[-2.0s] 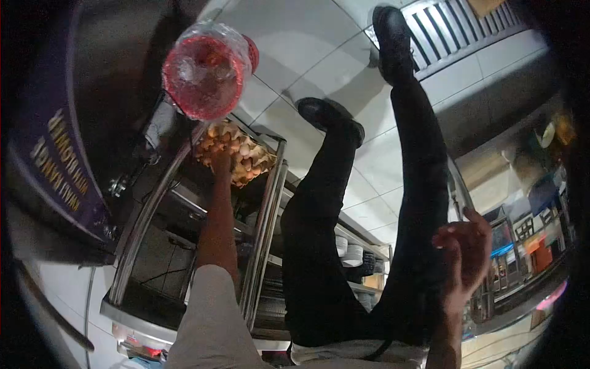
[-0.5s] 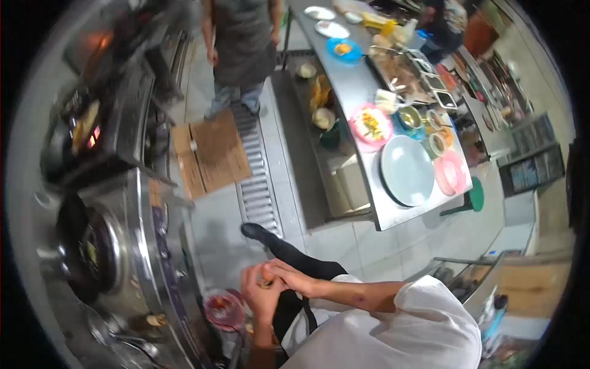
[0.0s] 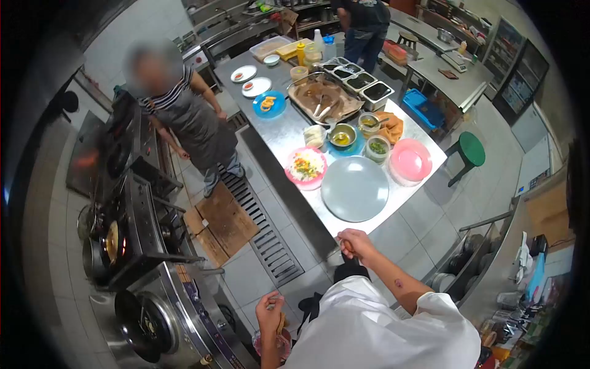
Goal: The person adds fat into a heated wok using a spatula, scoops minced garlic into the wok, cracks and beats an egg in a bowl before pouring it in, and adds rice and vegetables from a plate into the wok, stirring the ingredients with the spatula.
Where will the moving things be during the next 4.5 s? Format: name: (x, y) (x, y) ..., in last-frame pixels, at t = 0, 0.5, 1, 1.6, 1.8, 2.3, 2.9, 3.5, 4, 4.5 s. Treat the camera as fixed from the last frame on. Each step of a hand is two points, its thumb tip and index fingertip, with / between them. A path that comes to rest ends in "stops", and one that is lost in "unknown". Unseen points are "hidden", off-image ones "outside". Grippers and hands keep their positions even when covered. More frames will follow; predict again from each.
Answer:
brown egg: (345, 245) (408, 215) (416, 206) (395, 211) (387, 212) (364, 217) (279, 357) outside outside outside
small metal bowl: (342, 137) (342, 137) (342, 138) (341, 135) (337, 134) (285, 285) outside outside stops
metal spoon: (337, 139) (337, 139) (334, 137) (332, 132) (327, 132) (278, 302) outside outside stops
brown cloth: (279, 323) (336, 172) (342, 161) (341, 157) (338, 160) (315, 305) outside outside outside outside
left hand: (283, 296)/(277, 290) (338, 150)/(325, 148) (335, 144)/(329, 144) (332, 140)/(326, 137) (326, 140)/(319, 133) (289, 301)/(276, 302) outside outside outside outside
right hand: (341, 233)/(341, 239) (401, 205)/(400, 208) (410, 195)/(409, 198) (401, 201)/(400, 205) (402, 198)/(402, 202) (348, 212)/(352, 217) (268, 361)/(274, 359) outside outside outside

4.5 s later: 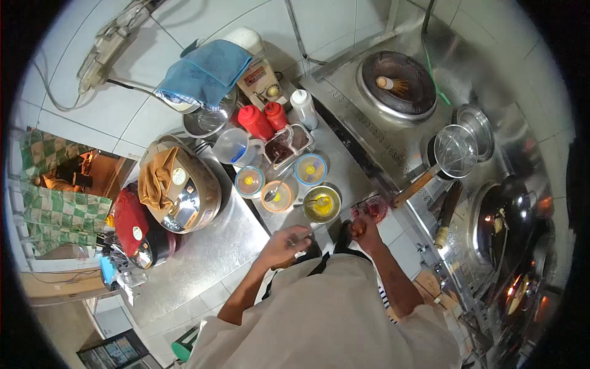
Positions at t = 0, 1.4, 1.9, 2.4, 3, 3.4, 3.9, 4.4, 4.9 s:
brown egg: (357, 227) hidden hidden hidden (317, 199) (333, 205) hidden hidden hidden
brown cloth: (288, 261) hidden hidden hidden hidden hidden (272, 258) (305, 251) (308, 242)

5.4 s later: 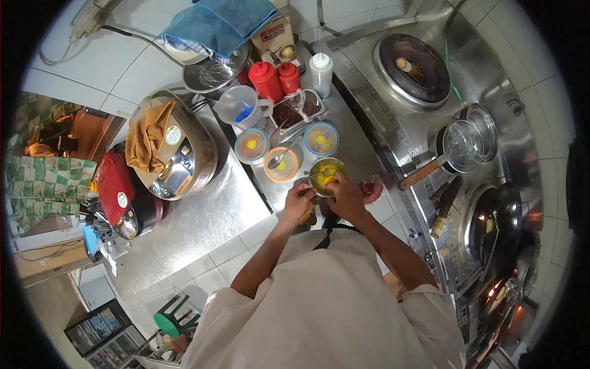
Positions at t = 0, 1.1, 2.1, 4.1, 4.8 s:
metal spoon: (311, 176) (309, 175) (311, 176) (341, 184) (337, 185)
left hand: (314, 188)/(315, 188) (314, 186)/(313, 187) (314, 188)/(312, 188) (318, 191)/(316, 174) (317, 189)/(311, 172)
right hand: (332, 196)/(331, 187) (339, 195)/(340, 189) (384, 208)/(388, 199) (348, 188)/(350, 188) (347, 187)/(349, 189)

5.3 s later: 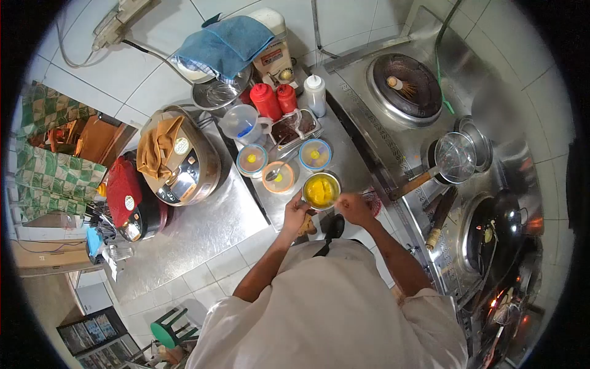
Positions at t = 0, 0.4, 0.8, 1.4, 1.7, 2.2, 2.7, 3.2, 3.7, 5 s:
small metal bowl: (321, 191) (322, 192) (323, 192) (322, 194) (323, 195) (331, 200) (366, 212) (455, 240) (504, 236) (538, 248)
metal spoon: (330, 197) (331, 198) (333, 196) (331, 200) (333, 207) (348, 202) (396, 227) (478, 266) (519, 259) (534, 266)
brown cloth: (307, 226) (307, 226) (308, 227) (308, 228) (308, 229) (316, 236) (334, 249) (416, 269) (490, 245) (539, 233)
left hand: (312, 202)/(309, 186) (310, 202)/(307, 187) (312, 202)/(309, 186) (310, 204)/(306, 188) (311, 204)/(307, 189) (318, 211)/(314, 193) (351, 221)/(353, 198) (445, 246)/(457, 227) (503, 236)/(511, 227) (536, 244)/(542, 253)
right hand: (341, 195)/(344, 197) (337, 203)/(340, 205) (342, 199)/(346, 202) (341, 204)/(345, 205) (344, 202)/(348, 204) (352, 199)/(358, 203) (400, 230)/(401, 231) (469, 270)/(467, 268) (511, 261)/(509, 261) (527, 266)/(529, 265)

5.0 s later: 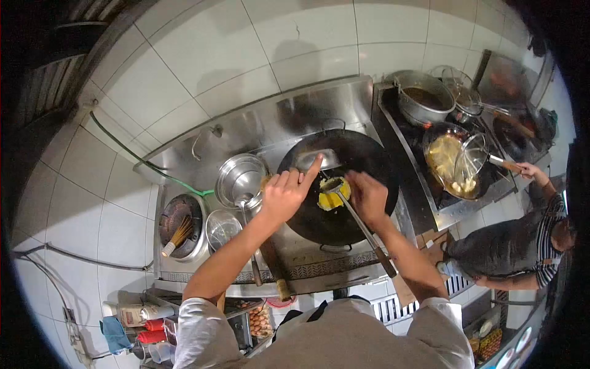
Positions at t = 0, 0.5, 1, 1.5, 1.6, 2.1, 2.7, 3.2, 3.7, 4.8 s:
small metal bowl: (316, 161) (311, 180) (274, 222) (213, 322) (197, 338) (202, 350) stops
metal spoon: (337, 179) (333, 189) (274, 229) (209, 333) (198, 341) (199, 352) (188, 359) hidden hidden hidden
brown cloth: (267, 184) (243, 267) (230, 319) (223, 349) (221, 354) outside (207, 356) (249, 337) hidden hidden
left hand: (299, 174)/(319, 155) (305, 189)/(294, 166) (265, 233)/(261, 222) (212, 334)/(203, 323) (199, 348)/(189, 337) (205, 359)/(204, 353) (196, 350)/(205, 348) (246, 327)/(248, 326) (297, 332)/(296, 332) (335, 337)/(341, 331)
right hand: (352, 177)/(351, 173) (345, 186)/(343, 186) (299, 210)/(303, 216) (225, 322)/(228, 322) (216, 332)/(218, 329) (225, 343)/(226, 342) (213, 357)/(208, 349) (327, 334)/(329, 320) (388, 291)/(394, 286) outside

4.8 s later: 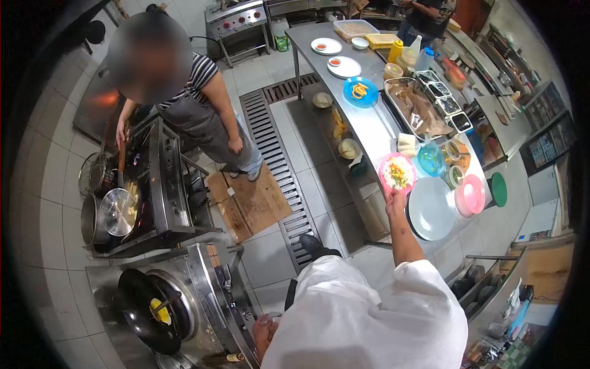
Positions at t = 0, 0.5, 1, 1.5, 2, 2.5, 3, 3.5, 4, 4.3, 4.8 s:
pink plate: (397, 173) (289, 195) (184, 332) outside outside outside outside outside (148, 364) (125, 337) (89, 330)
long metal spatula: (168, 303) (168, 303) (168, 303) (168, 303) (142, 304) (154, 300) (147, 296) (141, 295) (148, 286) (150, 281) (142, 278)
brown cloth: hidden (269, 280) (247, 326) (234, 363) (218, 365) (216, 363) (220, 368) outside (183, 363) hidden hidden
rice and diced vegetables: (397, 173) (309, 192) (211, 306) (207, 351) (200, 360) (197, 359) (199, 363) outside (160, 357) (142, 330) (115, 322)
left hand: (272, 319)/(266, 312) (259, 250)/(247, 237) (212, 328)/(212, 317) outside/(209, 364) outside outside/(201, 368) outside outside outside/(165, 366) (137, 333)/(129, 335) (111, 338)/(93, 326)
right hand: (394, 185)/(397, 181) (322, 194)/(316, 185) (213, 298)/(204, 295) (181, 283)/(193, 286) (131, 306)/(140, 307) (145, 303)/(152, 303) (144, 305)/(152, 308) (138, 303)/(142, 302) (146, 296)/(150, 290) (148, 289)/(152, 280) (141, 283)/(142, 278)

